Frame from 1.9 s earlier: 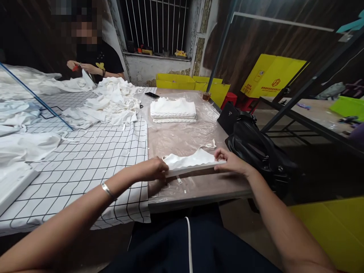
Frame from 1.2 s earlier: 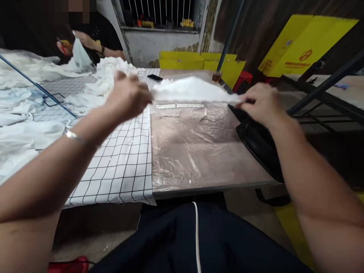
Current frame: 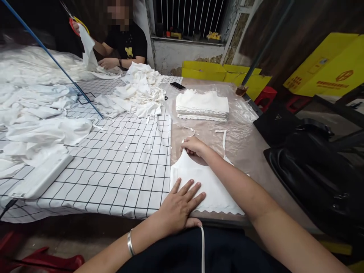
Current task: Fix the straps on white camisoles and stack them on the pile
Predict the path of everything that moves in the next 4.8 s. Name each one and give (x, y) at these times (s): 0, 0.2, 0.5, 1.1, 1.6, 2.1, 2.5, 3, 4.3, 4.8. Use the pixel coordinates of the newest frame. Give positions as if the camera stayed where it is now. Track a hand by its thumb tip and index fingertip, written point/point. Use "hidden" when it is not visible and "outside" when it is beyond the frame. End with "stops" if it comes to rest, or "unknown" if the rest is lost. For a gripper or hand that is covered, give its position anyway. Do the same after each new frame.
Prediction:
white camisole with scalloped hem: (204, 188) (207, 188) (212, 188) (229, 178) (205, 193) (209, 190) (209, 191) (208, 193) (208, 193) (209, 189)
left hand: (203, 228)/(205, 194) (201, 226)/(206, 194) (202, 215)/(207, 193) (198, 156)/(212, 163) (193, 138)/(199, 142) (196, 173)/(191, 171) (200, 173)/(196, 174) (197, 174)/(193, 176) (196, 172)/(193, 177) (204, 213)/(206, 193)
right hand: (180, 147)/(183, 147) (187, 130)/(188, 130) (196, 102)/(196, 104) (203, 187)/(196, 189) (202, 179)/(203, 182) (209, 154)/(209, 154) (202, 160)/(206, 163) (197, 167)/(200, 170) (200, 171)/(201, 173) (195, 143)/(198, 139)

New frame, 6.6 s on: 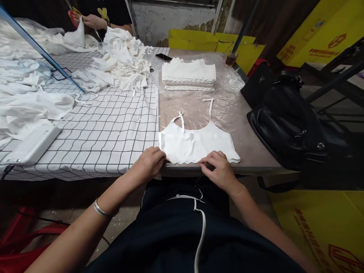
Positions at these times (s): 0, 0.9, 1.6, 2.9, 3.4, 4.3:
left hand: (163, 157)/(164, 162) (106, 121)/(107, 121) (120, 136)/(122, 140) (110, 121)/(111, 124) (117, 104)/(120, 106) (180, 166)/(182, 151)
right hand: (202, 163)/(200, 165) (172, 114)/(172, 117) (164, 117)/(162, 118) (132, 108)/(130, 110) (191, 98)/(189, 99) (152, 92)/(162, 94)

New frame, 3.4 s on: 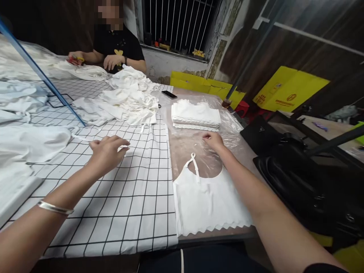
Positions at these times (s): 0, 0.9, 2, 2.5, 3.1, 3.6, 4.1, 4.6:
white camisole with scalloped hem: (209, 201) (209, 201) (209, 201) (209, 201) (209, 197) (214, 194) (206, 192) (222, 198)
left hand: (126, 147)/(129, 148) (204, 237)/(202, 210) (126, 169)/(126, 158) (124, 161)/(119, 148) (245, 245)/(240, 211) (229, 174)/(241, 185) (240, 178)/(246, 178) (226, 167)/(231, 165)
right hand: (202, 140)/(199, 141) (167, 136)/(177, 138) (210, 168)/(213, 165) (238, 172)/(239, 172) (221, 146)/(217, 147) (250, 176)/(253, 175) (251, 192)/(243, 188) (283, 227)/(280, 239)

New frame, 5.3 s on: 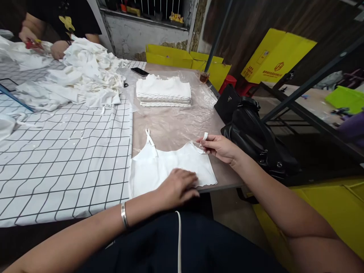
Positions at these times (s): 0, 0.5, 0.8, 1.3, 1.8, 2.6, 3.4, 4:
white camisole with scalloped hem: (169, 168) (177, 174) (179, 175) (178, 175) (178, 176) (178, 176) (171, 167) (174, 171)
left hand: (196, 190)/(196, 176) (187, 159)/(186, 157) (188, 159)/(187, 157) (188, 158)/(187, 161) (189, 158)/(188, 161) (187, 158)/(187, 162) (198, 199)/(199, 175) (145, 191)/(148, 181)
right hand: (197, 142)/(197, 141) (189, 147)/(193, 143) (190, 149)/(195, 144) (187, 153)/(194, 148) (187, 154)/(195, 149) (186, 155)/(194, 150) (192, 130)/(192, 127) (193, 125)/(191, 121)

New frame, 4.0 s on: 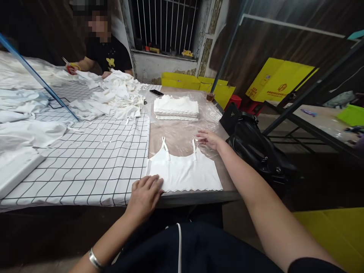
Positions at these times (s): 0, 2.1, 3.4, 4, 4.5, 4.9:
white camisole with scalloped hem: (183, 173) (177, 100) (177, 104) stops
white camisole with scalloped hem: hidden hidden (106, 87) (170, 136) (174, 149) (179, 147)
left hand: (158, 188)/(160, 180) (158, 100)/(158, 97) (98, 57)/(100, 67) (167, 114)/(166, 110) (179, 126)/(173, 123) (170, 123)/(165, 116)
right hand: (200, 136)/(198, 133) (194, 102)/(197, 98) (203, 144)/(209, 142) (191, 120)/(190, 125) (192, 140)/(194, 141) (194, 138)/(197, 136)

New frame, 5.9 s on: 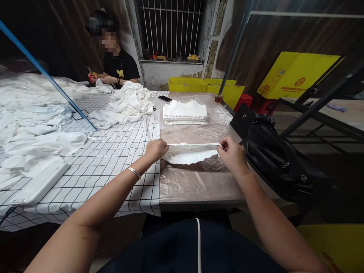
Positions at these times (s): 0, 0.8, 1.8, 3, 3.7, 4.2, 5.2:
white camisole with scalloped hem: (191, 153) (197, 133) (204, 106) (196, 184) (193, 180) (192, 184) (196, 186)
left hand: (166, 146)/(164, 152) (165, 130)/(164, 127) (164, 111)/(163, 112) (180, 139)/(176, 137) (186, 147)/(188, 146) (177, 148)/(179, 144) (185, 174)/(187, 175)
right hand: (221, 147)/(220, 146) (230, 118)/(238, 114) (247, 116)/(248, 113) (199, 198)/(194, 180) (184, 149)/(182, 152) (187, 157)/(186, 161) (188, 159)/(192, 161)

